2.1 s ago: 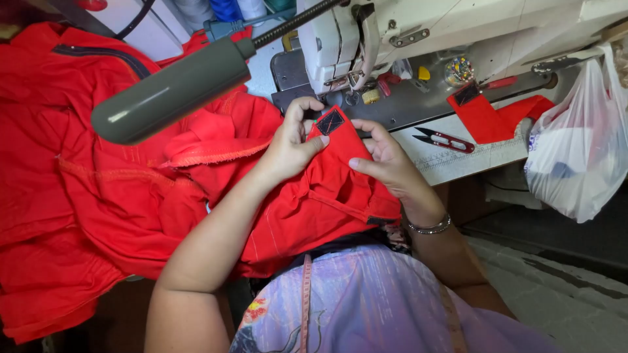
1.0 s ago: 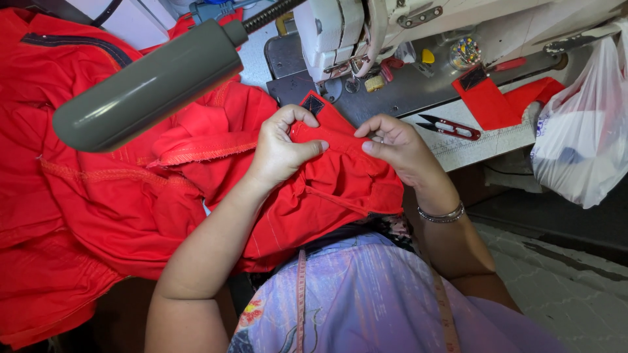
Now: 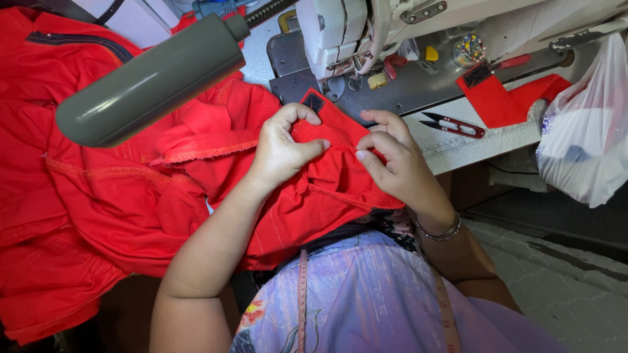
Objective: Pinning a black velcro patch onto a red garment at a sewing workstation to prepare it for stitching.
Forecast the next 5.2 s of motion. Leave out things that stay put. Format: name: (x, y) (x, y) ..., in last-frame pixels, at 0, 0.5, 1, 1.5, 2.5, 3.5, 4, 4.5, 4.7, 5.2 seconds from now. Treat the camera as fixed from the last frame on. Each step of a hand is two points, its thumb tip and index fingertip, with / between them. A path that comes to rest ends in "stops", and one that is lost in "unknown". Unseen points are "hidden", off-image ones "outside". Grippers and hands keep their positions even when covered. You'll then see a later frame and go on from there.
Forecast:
red fabric strip with black velcro patch: (329, 117) (334, 121) (341, 122) (337, 124) (344, 126) (340, 123) (330, 118) stops
left hand: (327, 142)/(319, 120) (333, 140)/(322, 126) (317, 125)/(324, 114) (329, 138)/(322, 123) stops
right hand: (360, 150)/(360, 149) (355, 154)/(361, 111) (345, 146)/(345, 96) (343, 145)/(344, 95) (480, 50)/(489, 55) (490, 56)/(488, 67) (351, 128)/(343, 127) (346, 141)/(349, 139) (349, 146)/(351, 143) (353, 139)/(359, 144)

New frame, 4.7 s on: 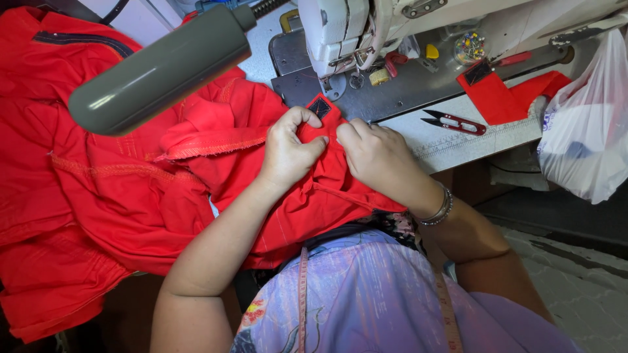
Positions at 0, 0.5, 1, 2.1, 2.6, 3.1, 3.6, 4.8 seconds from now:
red garment: (184, 179) (183, 179) (183, 178) (184, 180) (185, 181) (185, 178) (201, 185) (216, 188)
red fabric strip with black velcro patch: (327, 119) (329, 119) (327, 118) (331, 122) (334, 126) (329, 121) (311, 142) (332, 127)
green-headed sewing pin: (339, 138) (339, 140) (340, 141) hidden hidden (339, 133) (312, 158) (295, 130)
left hand: (324, 137)/(318, 122) (325, 137)/(319, 121) (326, 140)/(320, 126) (332, 139)/(322, 121) (337, 146)/(325, 129) (328, 144)/(316, 119) (311, 174)/(289, 157) (311, 142)/(292, 101)
right hand: (349, 146)/(351, 143) (352, 139)/(359, 144) (345, 145)/(350, 146) (354, 128)/(347, 139) (351, 136)/(346, 146) (369, 178)/(370, 144) (383, 199)/(393, 158) (381, 227)/(375, 214)

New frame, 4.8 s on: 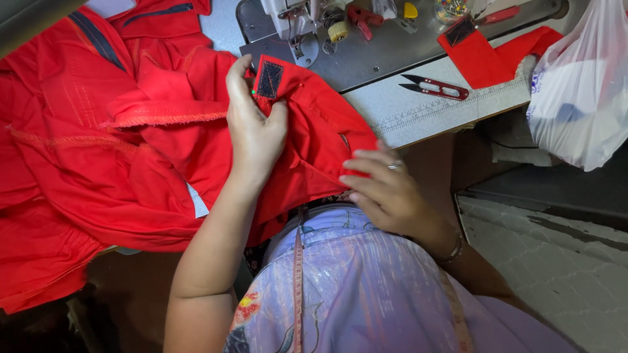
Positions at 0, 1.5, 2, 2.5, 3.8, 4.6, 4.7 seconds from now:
red garment: (172, 152) (73, 178) (73, 180) (78, 175) (71, 177) (72, 173) (72, 171)
red fabric strip with black velcro patch: (294, 88) (214, 116) (217, 118) (228, 113) (228, 111) (221, 98) (219, 93)
green-headed sewing pin: (255, 92) (202, 142) (209, 143) (222, 140) (223, 139) (216, 122) (214, 118)
left hand: (274, 105)/(250, 60) (189, 132)/(185, 126) (229, 154)/(197, 116) (235, 147)/(210, 107) (247, 159)/(217, 94) (234, 143)/(221, 66) (232, 139)/(218, 61)
right hand: (350, 193)/(343, 179) (260, 163)/(259, 147) (253, 146)/(255, 150) (268, 142)/(263, 142) (277, 151)/(271, 131) (267, 123)/(256, 114) (267, 114)/(246, 109)

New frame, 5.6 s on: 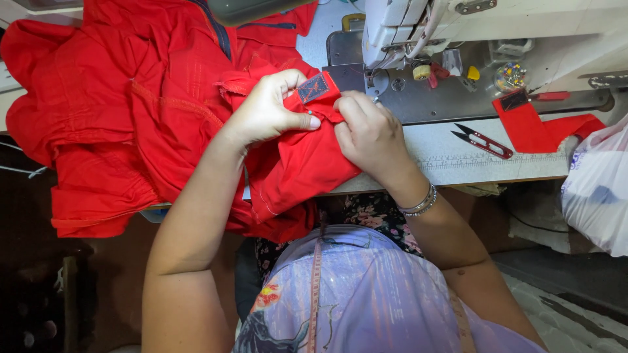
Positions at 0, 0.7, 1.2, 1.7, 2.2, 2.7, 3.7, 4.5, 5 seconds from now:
red garment: (186, 120) (187, 119) (186, 121) (186, 121) (187, 121) (188, 120) (191, 121) (208, 117) (236, 122)
red fabric strip with black velcro patch: (317, 93) (317, 95) (316, 97) (317, 98) (319, 103) (326, 104) (334, 104) (323, 111) (360, 97)
green-headed sewing pin: (309, 112) (312, 113) (312, 115) (314, 118) (314, 122) (324, 123) (331, 124) (314, 136) (340, 103)
left hand: (320, 126)/(314, 97) (323, 130)/(318, 89) (315, 121)/(311, 103) (325, 126)/(315, 99) (325, 128)/(317, 98) (317, 121)/(309, 85) (328, 136)/(315, 82) (326, 133)/(302, 94) (427, 200)/(427, 197)
right hand: (344, 118)/(336, 110) (337, 118)/(336, 114) (335, 114)/(338, 116) (333, 122)/(328, 117) (346, 129)/(345, 105) (328, 132)/(327, 95) (336, 130)/(342, 87) (402, 170)/(395, 164) (395, 164)/(393, 142)

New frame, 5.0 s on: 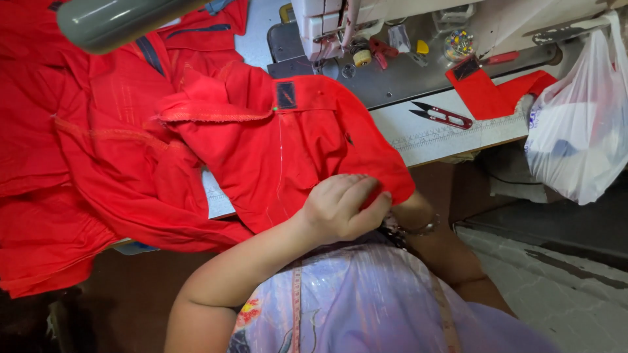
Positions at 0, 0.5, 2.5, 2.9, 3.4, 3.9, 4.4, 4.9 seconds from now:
red garment: (177, 147) (210, 149) (187, 144) (176, 147) (183, 155) stops
red fabric strip with black velcro patch: (309, 95) (338, 96) (315, 81) (305, 82) (309, 97) (312, 97) (300, 92) (298, 82)
left hand: (389, 195)/(388, 193) (392, 178)/(392, 175) unknown
right hand: (357, 159)/(352, 136) (388, 186)/(386, 169) (358, 153)/(342, 156) (349, 163)/(338, 156) (348, 166)/(335, 152) (343, 182)/(340, 157) (334, 164)/(339, 154) (338, 162)/(338, 154)

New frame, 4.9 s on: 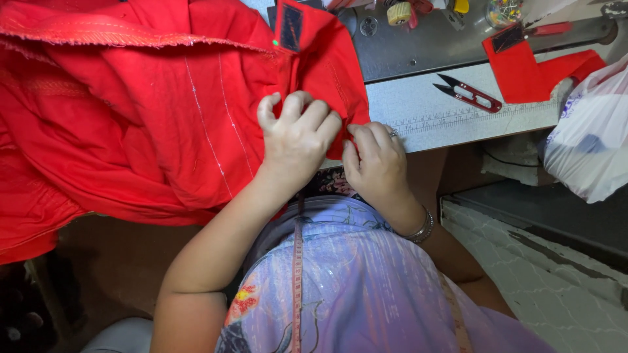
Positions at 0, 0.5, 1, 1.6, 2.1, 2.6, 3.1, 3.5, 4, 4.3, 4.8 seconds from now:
red garment: (162, 118) (164, 119) (149, 114) (149, 114) (150, 120) (153, 119) (153, 118) (156, 116) (155, 114) (155, 114) (150, 114)
red fabric strip with black velcro patch: (309, 34) (306, 38) (345, 75) (344, 77) (318, 63) (336, 72) (325, 62) stops
left hand: (323, 114)/(329, 122) (277, 178)/(274, 122) (269, 119)/(269, 129) (327, 144)/(329, 134) (325, 148)/(336, 130) (325, 126)/(327, 128) (331, 118)/(327, 118) (334, 110)/(333, 111) (340, 121)/(334, 118) (339, 113)/(337, 119) (326, 110)/(330, 117)
right hand: (347, 139)/(348, 129) (348, 140)/(340, 140) (345, 135)/(344, 141) (354, 133)/(347, 127) (364, 106)/(332, 78) (351, 134)/(349, 128) (350, 139)/(349, 135) (351, 138)/(345, 129) (351, 136)/(346, 124) (352, 136)/(347, 124) (351, 139)/(350, 128)

